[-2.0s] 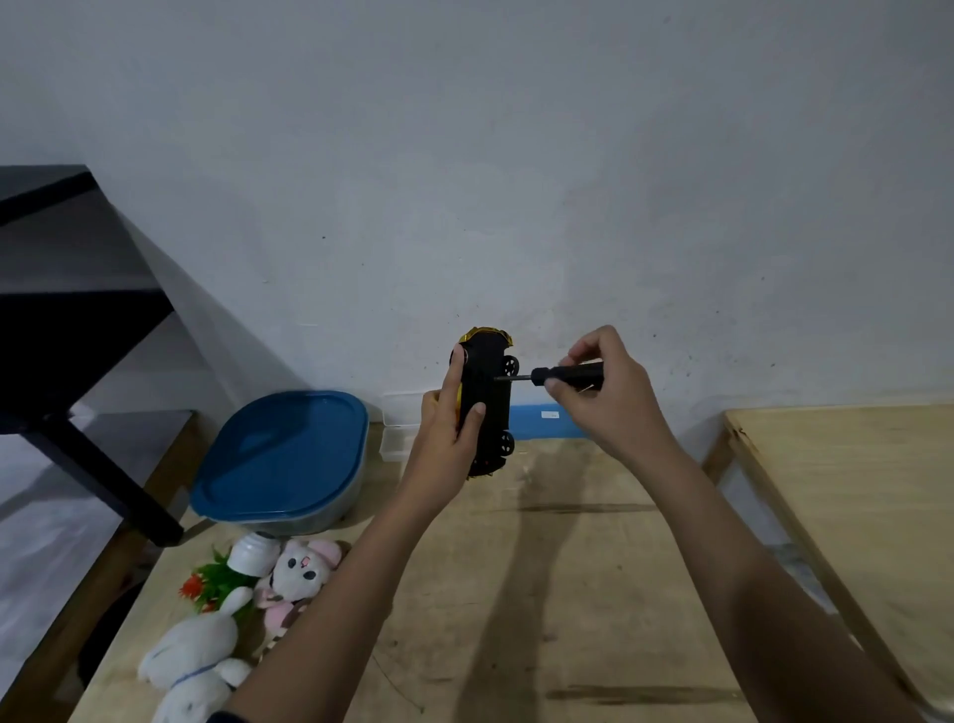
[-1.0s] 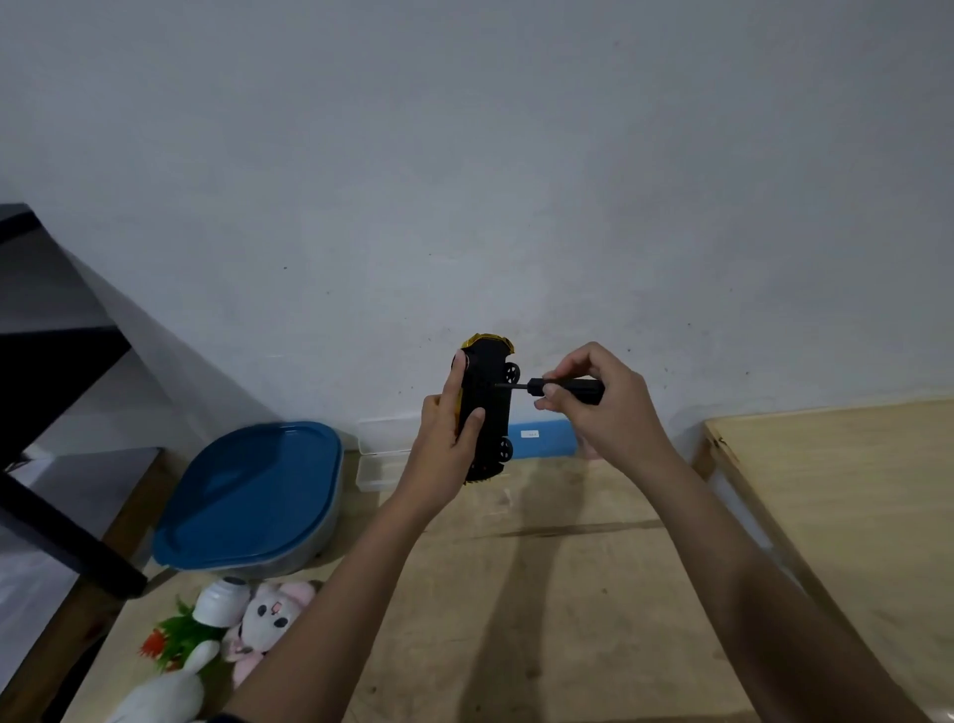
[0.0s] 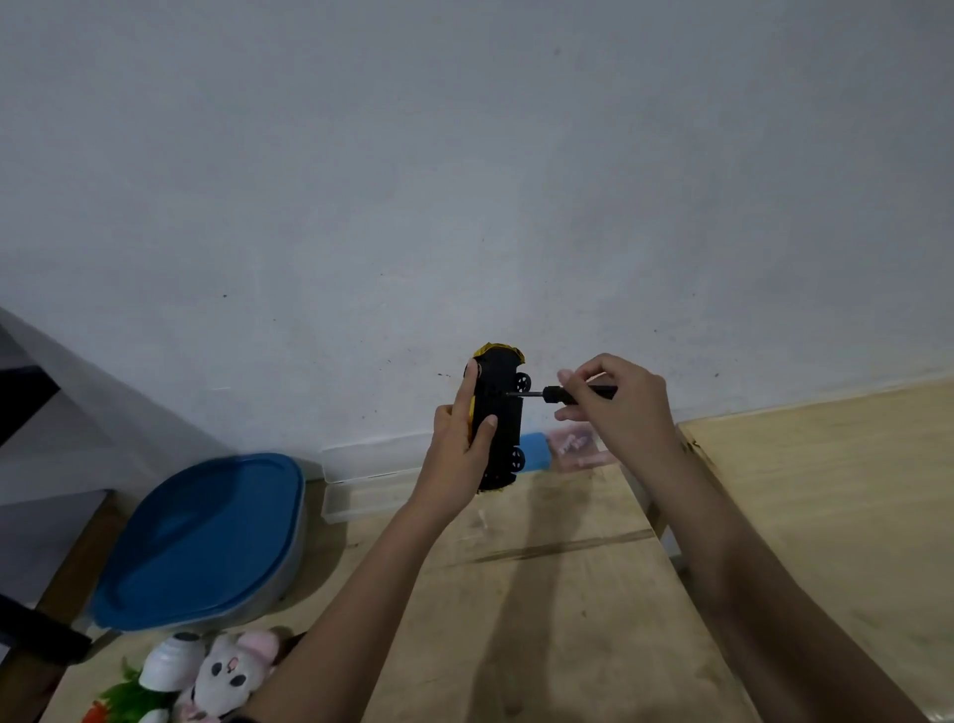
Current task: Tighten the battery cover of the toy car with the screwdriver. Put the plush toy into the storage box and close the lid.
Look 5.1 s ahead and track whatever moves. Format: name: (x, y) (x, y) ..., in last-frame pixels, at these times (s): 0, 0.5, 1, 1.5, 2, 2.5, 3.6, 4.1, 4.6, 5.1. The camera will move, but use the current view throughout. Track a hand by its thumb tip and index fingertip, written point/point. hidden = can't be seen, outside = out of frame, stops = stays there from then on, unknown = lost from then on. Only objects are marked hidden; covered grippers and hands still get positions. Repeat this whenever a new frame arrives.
yellow toy car: (496, 416) (527, 468) (532, 521) (563, 520) (568, 537) stops
black-handled screwdriver: (562, 394) (602, 420) (629, 469) (668, 504) (670, 521) (474, 481) (382, 480) stops
left hand: (490, 406)/(469, 352) (527, 454)/(510, 405) (543, 515)/(518, 468) (592, 525)/(555, 479) (593, 538)/(558, 493) (383, 508)/(356, 484) (368, 499)/(332, 486) (369, 495)/(336, 480) (357, 481)/(337, 478) (372, 490)/(360, 481)
right hand: (559, 375)/(570, 383) (598, 409)/(598, 418) (628, 462)/(627, 464) (664, 492)/(665, 499) (668, 513)/(668, 517) (477, 480)/(477, 480) (403, 461)/(393, 444) (401, 492)/(399, 475) (406, 482)/(399, 469) (411, 490)/(402, 478)

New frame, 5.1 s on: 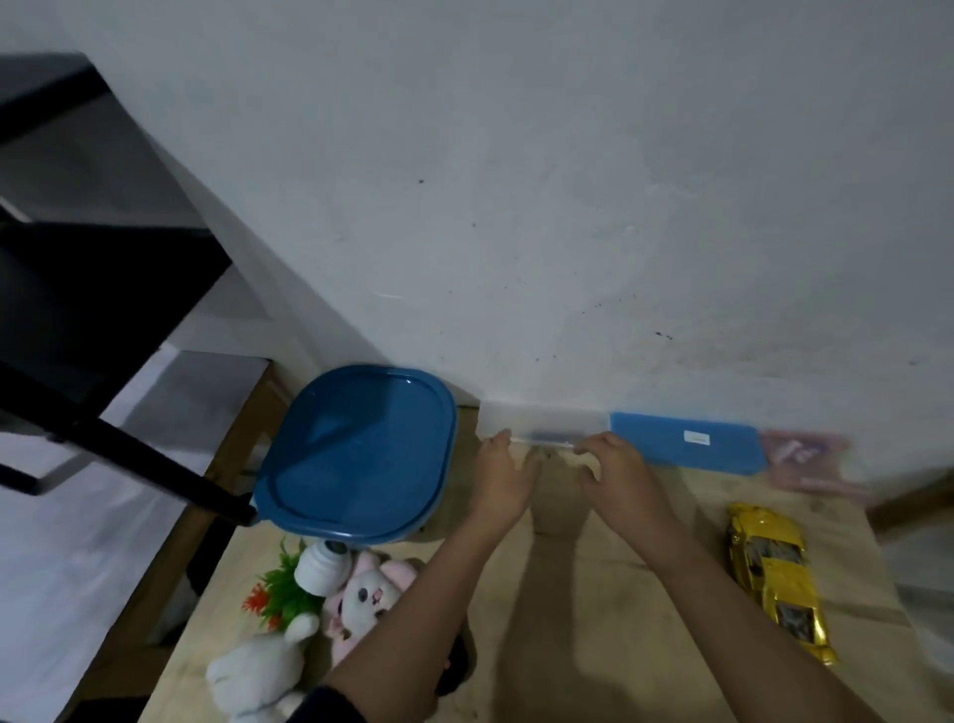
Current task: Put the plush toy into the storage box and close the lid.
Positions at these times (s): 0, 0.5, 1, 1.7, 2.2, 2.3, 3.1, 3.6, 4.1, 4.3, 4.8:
blue storage box lid: (359, 452) (359, 452) (359, 452) (364, 453) (439, 479) (499, 513) (598, 585) stops
white plush toy: (261, 678) (261, 678) (261, 678) (261, 678) (261, 678) (261, 678) (261, 678) (261, 678) (261, 699) (269, 697) (247, 709)
left hand: (536, 454)/(518, 434) (306, 500)/(265, 450) (287, 539)/(264, 479) (280, 543)/(265, 477) (288, 542)/(274, 479) (292, 540)/(282, 467) (248, 560)/(235, 524) outside/(243, 637) (250, 719)/(233, 634) (272, 716)/(243, 630) outside/(219, 645)
right hand: (582, 468)/(571, 447) (388, 485)/(381, 474) (255, 500)/(270, 482) (240, 505)/(271, 495) (318, 520)/(324, 523) (390, 558)/(384, 573) (381, 660)/(408, 617) (304, 643)/(352, 570) (323, 597)/(350, 545) (330, 598)/(352, 546) (346, 606)/(360, 563)

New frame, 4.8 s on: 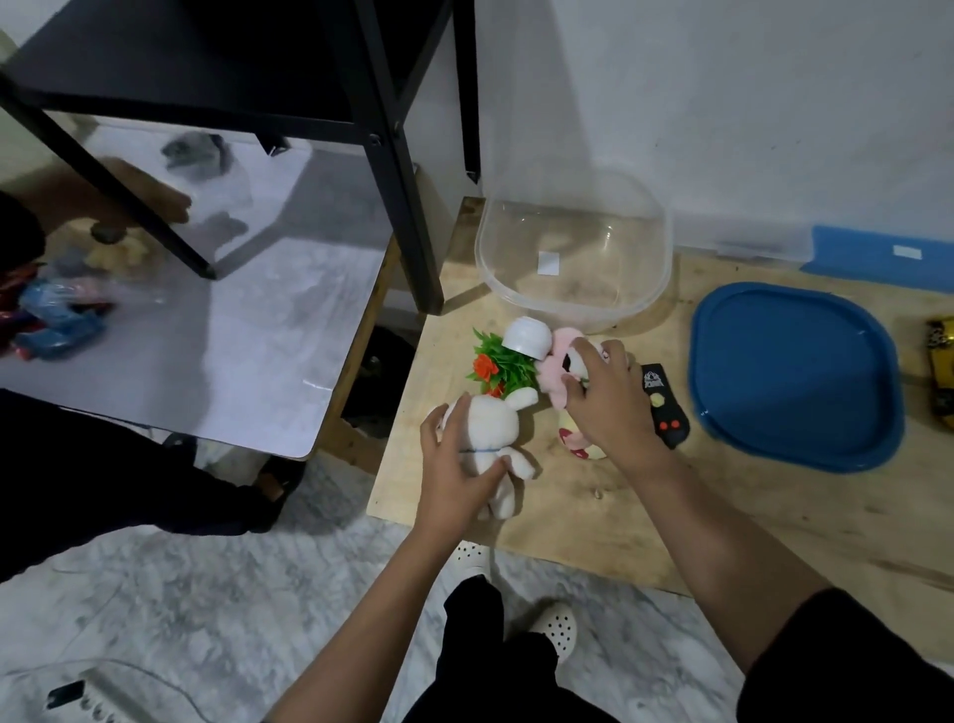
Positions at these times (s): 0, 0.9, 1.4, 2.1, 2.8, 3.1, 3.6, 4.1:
white plush toy: (489, 449) (474, 455) (468, 432) (549, 205) (544, 236) (548, 232) stops
pink mouse and striped plush bunch: (577, 389) (578, 401) (581, 373) (614, 207) (598, 237) (599, 245) (608, 245) (608, 245)
small artificial plant in white pot: (511, 356) (511, 356) (511, 356) (511, 356) (511, 356) (511, 356) (511, 356) (531, 345)
left hand: (503, 456)/(468, 393) (491, 462)/(447, 401) (491, 439)/(444, 377) (570, 207)/(533, 150) (541, 238)/(540, 196) (538, 243)/(540, 191) (532, 245)/(527, 219) (554, 333)/(508, 317)
right hand: (570, 375)/(575, 343) (563, 389)/(574, 355) (567, 357)/(581, 316) (608, 193)/(628, 150) (590, 236)/(611, 186) (581, 260)/(609, 197) (640, 249)/(646, 218) (638, 378)/(655, 349)

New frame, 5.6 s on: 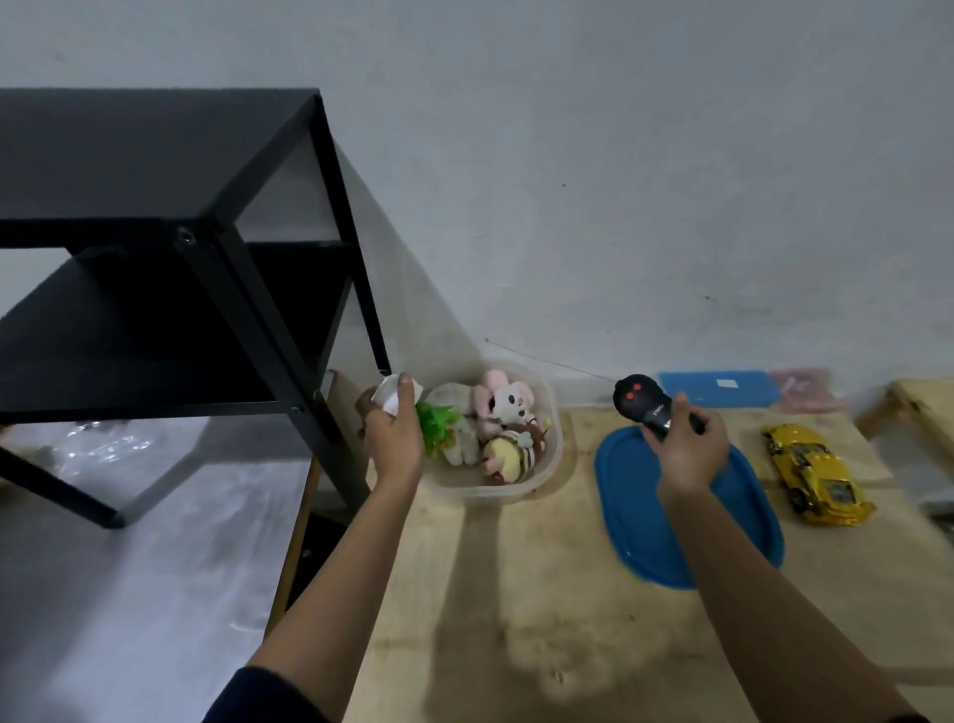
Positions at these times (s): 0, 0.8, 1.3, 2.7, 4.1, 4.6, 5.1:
small artificial plant in white pot: (416, 411) (465, 459) stops
black remote control: (656, 407) (565, 419) (562, 394) (518, 399) stops
left hand: (402, 379)/(402, 398) (456, 435)/(435, 428) (466, 384)/(462, 364) (470, 399)/(455, 375) (462, 409)/(446, 381) (470, 386)/(460, 370) (638, 465)/(615, 436)
right hand: (679, 395)/(676, 410) (571, 406)/(580, 414) (568, 385)/(578, 389) (514, 417)/(513, 388) (493, 429)/(525, 405) (511, 393)/(531, 366) (715, 472)/(731, 438)

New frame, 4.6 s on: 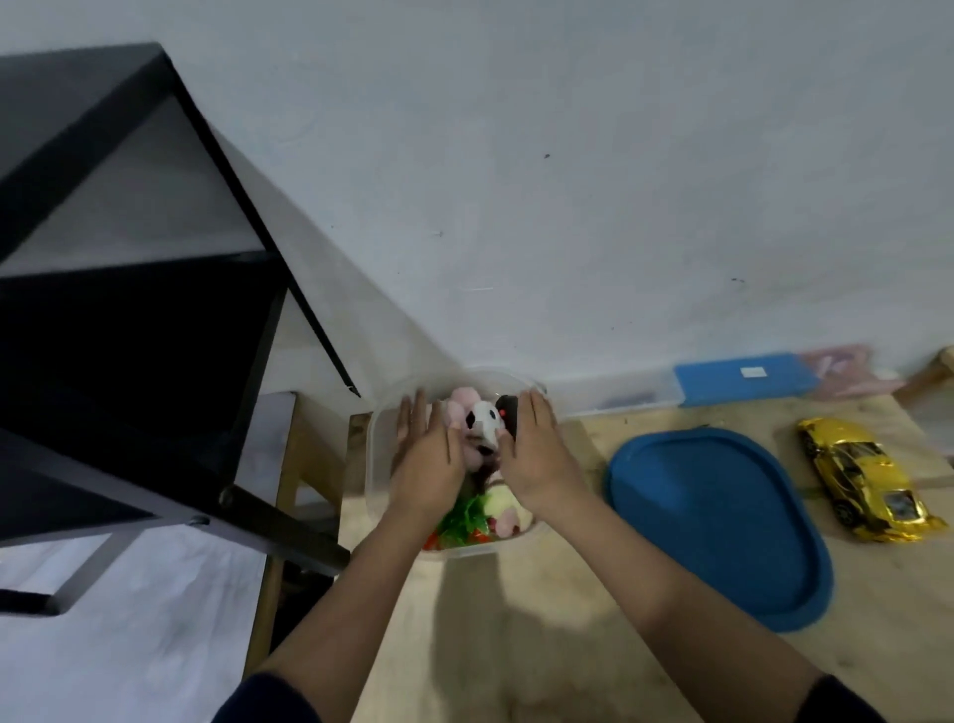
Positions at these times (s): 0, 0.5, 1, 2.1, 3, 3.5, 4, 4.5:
blue storage box lid: (717, 525) (717, 525) (722, 530) (466, 468) (462, 459) (464, 458) (471, 460) (459, 463)
left hand: (450, 417)/(438, 393) (662, 500)/(630, 461) (633, 543)/(607, 500) (380, 484)/(363, 446) (381, 474)/(366, 433) (429, 418)/(394, 380) (430, 422)/(397, 380) (404, 461)/(368, 424)
right hand: (501, 423)/(523, 384) (754, 498)/(770, 452) (798, 534)/(804, 491) (554, 442)/(550, 415) (552, 449)/(546, 438) (486, 420)/(511, 372) (499, 422)/(517, 371) (519, 442)/(550, 398)

